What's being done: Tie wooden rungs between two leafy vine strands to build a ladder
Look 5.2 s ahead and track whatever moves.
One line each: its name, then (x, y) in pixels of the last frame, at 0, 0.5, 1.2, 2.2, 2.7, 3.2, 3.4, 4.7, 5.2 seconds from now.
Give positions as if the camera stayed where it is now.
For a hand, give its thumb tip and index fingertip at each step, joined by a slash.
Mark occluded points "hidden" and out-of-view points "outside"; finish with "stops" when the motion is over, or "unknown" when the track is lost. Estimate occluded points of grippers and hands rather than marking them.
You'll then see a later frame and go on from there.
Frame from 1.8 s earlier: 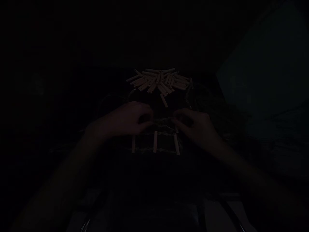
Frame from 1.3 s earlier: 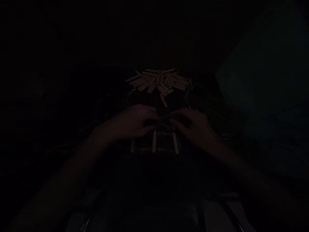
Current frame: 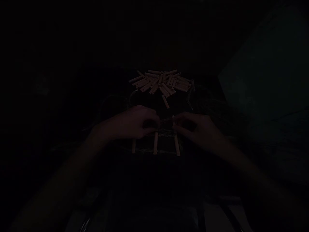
short wooden rung: (174, 124) (174, 124) (174, 125) (175, 125) (175, 121) stops
thin green vine strand: (166, 119) (166, 119) (166, 120) (167, 120) (169, 122) (170, 116) stops
left hand: (155, 129)/(162, 131) (155, 129)/(161, 131) (159, 135)/(162, 131) (154, 128)/(161, 131) (166, 125)/(171, 125) (165, 129)/(169, 128) (165, 131)/(167, 130) (171, 136)/(171, 131) (165, 135)/(172, 136)
right hand: (175, 127)/(172, 122) (174, 128)/(172, 123) (172, 135)/(172, 127) (171, 135)/(174, 128) (169, 131)/(170, 131) (172, 130)/(172, 129) (172, 130)/(171, 130) (176, 135)/(178, 130) (175, 135)/(178, 130)

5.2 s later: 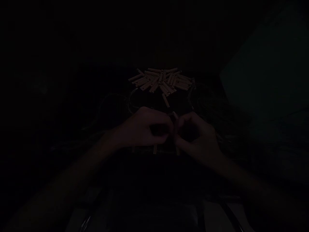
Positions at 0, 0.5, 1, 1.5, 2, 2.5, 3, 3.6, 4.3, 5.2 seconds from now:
short wooden rung: (176, 118) (176, 119) (176, 120) (175, 121) stops
left hand: (166, 134)/(172, 135) (170, 137)/(172, 138) (171, 133)/(173, 134) (173, 133)/(174, 135) (175, 135)/(176, 137) (173, 133)/(176, 137) (175, 135)/(176, 138) (172, 131)/(176, 136) (173, 132)/(176, 135) (175, 135)/(179, 137)
right hand: (175, 134)/(179, 130) (175, 137)/(177, 129) (176, 137)/(178, 129) (177, 136)/(181, 128) (177, 139)/(179, 128) (176, 139)/(175, 119) (179, 137)/(176, 120) (177, 135)/(181, 120) (180, 135)/(182, 127) (181, 136)/(181, 125)

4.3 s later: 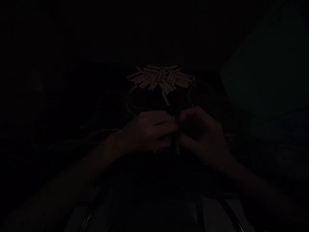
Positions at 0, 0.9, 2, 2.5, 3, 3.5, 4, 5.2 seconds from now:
left hand: (173, 131)/(176, 134) (174, 134)/(178, 135) (167, 127)/(168, 131) (170, 129)/(171, 133) (171, 131)/(164, 137) (167, 134)/(157, 142) (171, 133)/(164, 138) (166, 126)/(158, 133)
right hand: (180, 134)/(181, 125) (180, 135)/(181, 124) (173, 128)/(169, 122) (175, 129)/(176, 128) (174, 131)/(173, 128) (173, 134)/(175, 133) (175, 131)/(172, 129) (170, 125)/(168, 126)

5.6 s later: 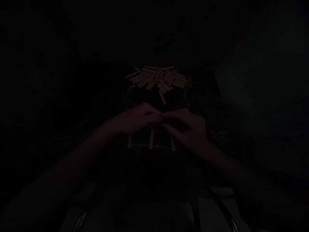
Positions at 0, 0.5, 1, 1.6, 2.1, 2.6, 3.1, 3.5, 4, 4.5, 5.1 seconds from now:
thin green vine strand: hidden hidden hidden hidden (162, 119) (163, 114) stops
left hand: (162, 119)/(149, 125) (160, 122)/(149, 129) (160, 121)/(146, 126) (162, 121)/(149, 128) (163, 124)/(152, 132) (158, 117)/(159, 121) (156, 113)/(162, 114) (158, 119)/(159, 117) (155, 123)/(158, 123) (157, 127)/(157, 125) (159, 134)/(156, 126)
right hand: (163, 124)/(161, 118) (162, 124)/(162, 122) (162, 123)/(160, 121) (163, 123)/(161, 121) (165, 123)/(165, 121) (173, 114)/(172, 105) (171, 117)/(164, 112) (171, 118)/(166, 117) (172, 119)/(168, 119) (171, 120)/(169, 120) (167, 131)/(171, 127)

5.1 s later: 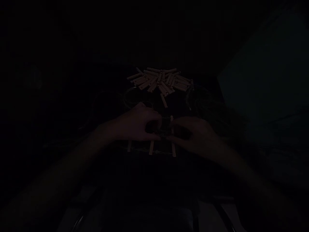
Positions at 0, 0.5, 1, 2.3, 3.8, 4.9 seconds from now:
left hand: (160, 139)/(157, 130) (160, 137)/(158, 132) (160, 137)/(158, 131) (151, 132)/(157, 129) (151, 142)/(158, 136) (152, 130)/(152, 132)

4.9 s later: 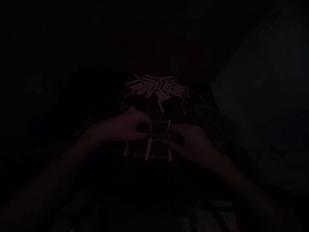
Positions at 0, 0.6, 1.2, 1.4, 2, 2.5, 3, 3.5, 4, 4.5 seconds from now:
thin green vine strand: (161, 122) (161, 122) (160, 122) (160, 122) (161, 122) (161, 122) (162, 122) (163, 121) (165, 122) (165, 127)
left hand: (149, 134)/(149, 136) (149, 135)/(152, 138) (147, 147)/(153, 151) (146, 148)/(153, 150) (154, 139)/(153, 131) (150, 136)/(152, 136) (148, 135)/(148, 137) (152, 137)/(152, 137) (158, 137)/(160, 139) (164, 130)/(167, 128)
right hand: (166, 140)/(167, 136) (165, 141)/(167, 136) (165, 141)/(167, 137) (166, 141)/(167, 137) (166, 140)/(168, 137) (166, 141)/(169, 137) (166, 140)/(168, 137) (161, 139)/(160, 137) (165, 137)/(164, 139) (165, 133)/(168, 129)

